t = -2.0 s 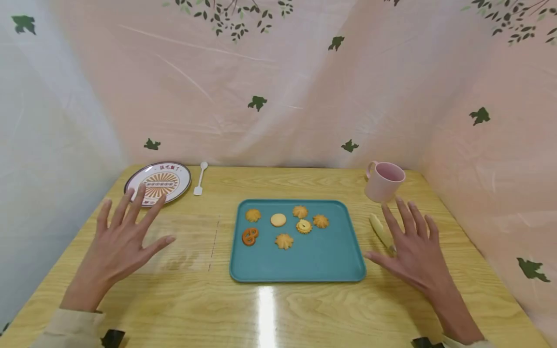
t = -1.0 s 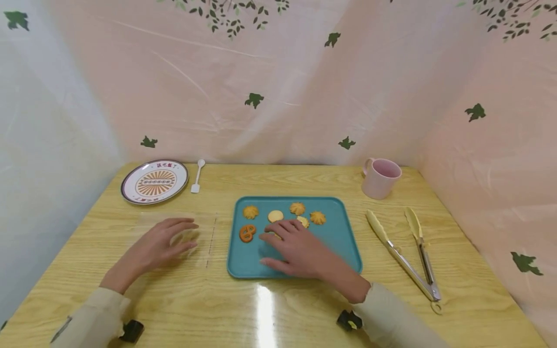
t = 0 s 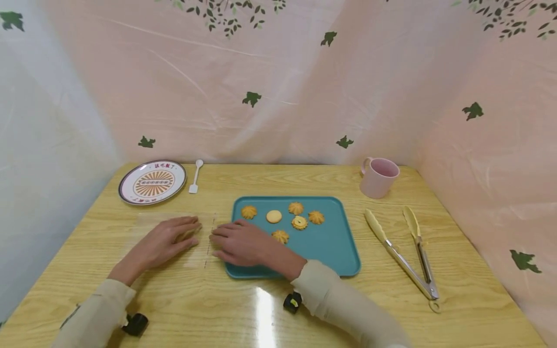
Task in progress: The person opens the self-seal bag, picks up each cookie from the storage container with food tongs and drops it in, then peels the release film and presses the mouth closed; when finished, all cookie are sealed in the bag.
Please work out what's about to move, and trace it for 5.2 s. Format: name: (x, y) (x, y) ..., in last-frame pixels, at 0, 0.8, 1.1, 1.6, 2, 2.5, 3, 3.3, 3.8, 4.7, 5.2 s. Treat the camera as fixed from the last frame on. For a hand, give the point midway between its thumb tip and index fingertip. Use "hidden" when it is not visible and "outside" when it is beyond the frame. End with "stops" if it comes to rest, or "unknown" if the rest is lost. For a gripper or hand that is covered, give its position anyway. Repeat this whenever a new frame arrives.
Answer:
left hand: (201, 232) (200, 234) (199, 233) (195, 229) stops
right hand: (212, 246) (211, 249) (211, 249) (212, 249) (211, 247) (212, 244) (223, 236) (238, 236) (297, 223) (374, 224) (405, 233)

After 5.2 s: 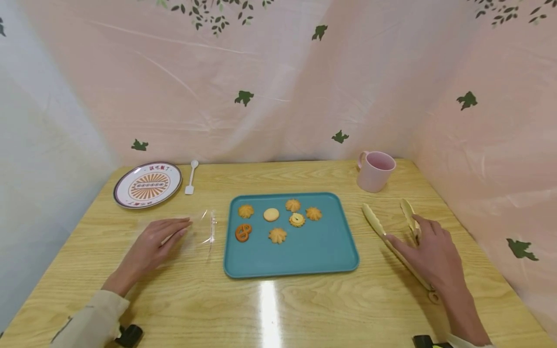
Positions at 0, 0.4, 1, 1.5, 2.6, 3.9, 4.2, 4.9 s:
metal food tongs with yellow tips: (401, 240) (401, 240) (405, 246) (405, 246) (405, 244) (377, 232) (363, 232) (354, 231)
right hand: (401, 226) (419, 240) (413, 247) (410, 248) (411, 249) (387, 237) (371, 237) (361, 235)

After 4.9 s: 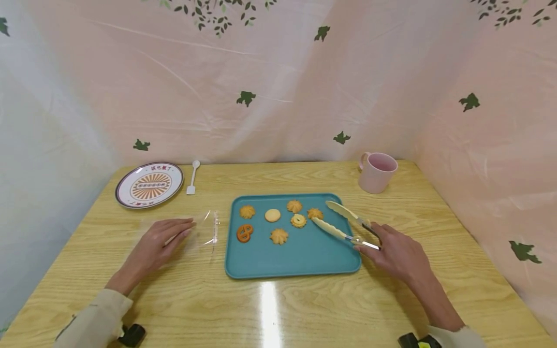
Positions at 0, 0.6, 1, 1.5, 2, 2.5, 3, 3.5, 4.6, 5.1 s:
metal food tongs with yellow tips: (358, 233) (356, 233) (356, 232) (353, 231) (353, 231) (352, 229) (353, 229) (354, 227) (321, 229) (295, 231)
golden flower-shaped cookie: (315, 214) (315, 214) (315, 214) (315, 214) (315, 214) (314, 213) (315, 213) (315, 211) (278, 216) (252, 224)
right hand: (363, 236) (362, 236) (361, 237) (359, 238) (360, 239) (357, 235) (358, 237) (359, 237) (326, 233) (302, 236)

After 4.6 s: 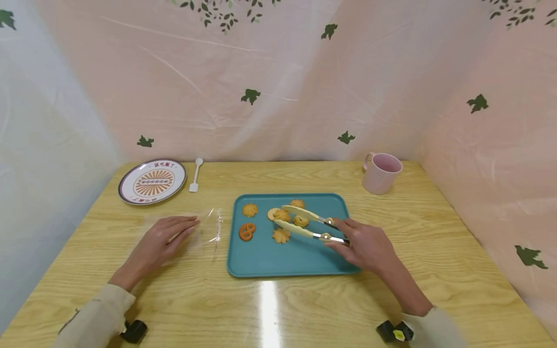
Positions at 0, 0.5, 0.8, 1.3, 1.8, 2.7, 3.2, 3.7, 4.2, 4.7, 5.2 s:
metal food tongs with yellow tips: (324, 229) (297, 231) (281, 232) (264, 233) (251, 233) (237, 234) (231, 235) (228, 235) (227, 235) (231, 233) (253, 230)
golden flower-shaped cookie: (281, 216) (255, 223) (239, 226) (221, 229) (209, 231) (198, 234) (193, 236) (191, 237) (190, 239) (188, 243) (188, 243)
right hand: (329, 234) (304, 236) (289, 236) (271, 236) (258, 237) (246, 238) (240, 239) (237, 240) (237, 241) (239, 236) (261, 233)

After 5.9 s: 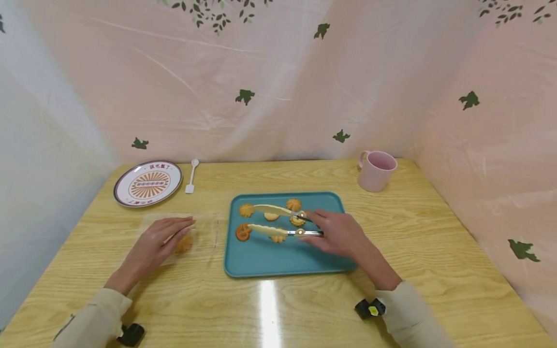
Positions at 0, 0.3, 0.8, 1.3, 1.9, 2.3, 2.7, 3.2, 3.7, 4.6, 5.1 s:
metal food tongs with yellow tips: (296, 224) (316, 224) (338, 229) (342, 232) (339, 232) (338, 231) (338, 231) (338, 231) (336, 231) (336, 230) (328, 231)
pale ring-shaped swirl cookie: (297, 221) (297, 221) (297, 221) (297, 221) (297, 221) (297, 221) (297, 221) (297, 220) (296, 220) (294, 219) (284, 221)
right hand: (304, 228) (322, 229) (344, 234) (348, 237) (345, 235) (344, 237) (344, 236) (343, 236) (341, 236) (341, 235) (332, 236)

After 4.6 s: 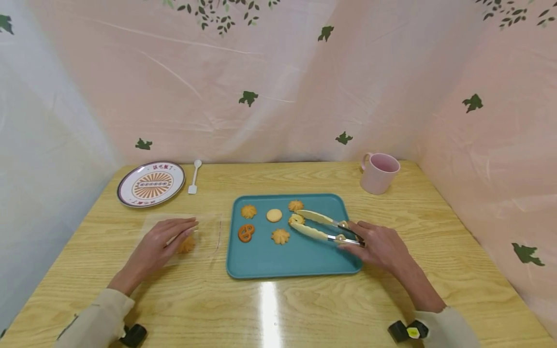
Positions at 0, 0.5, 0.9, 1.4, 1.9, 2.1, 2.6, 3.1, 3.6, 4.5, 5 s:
metal food tongs with yellow tips: (339, 232) (330, 233) (319, 232) (300, 233) (281, 233) (274, 234) (260, 234) (252, 234) (242, 235) (233, 235) (233, 235)
pale ring-shaped swirl cookie: (297, 220) (287, 222) (275, 223) (256, 226) (237, 230) (230, 232) (217, 232) (210, 234) (202, 235) (194, 237) (194, 237)
right hand: (343, 237) (335, 238) (324, 236) (306, 237) (288, 238) (282, 238) (267, 238) (260, 238) (251, 237) (241, 239) (241, 239)

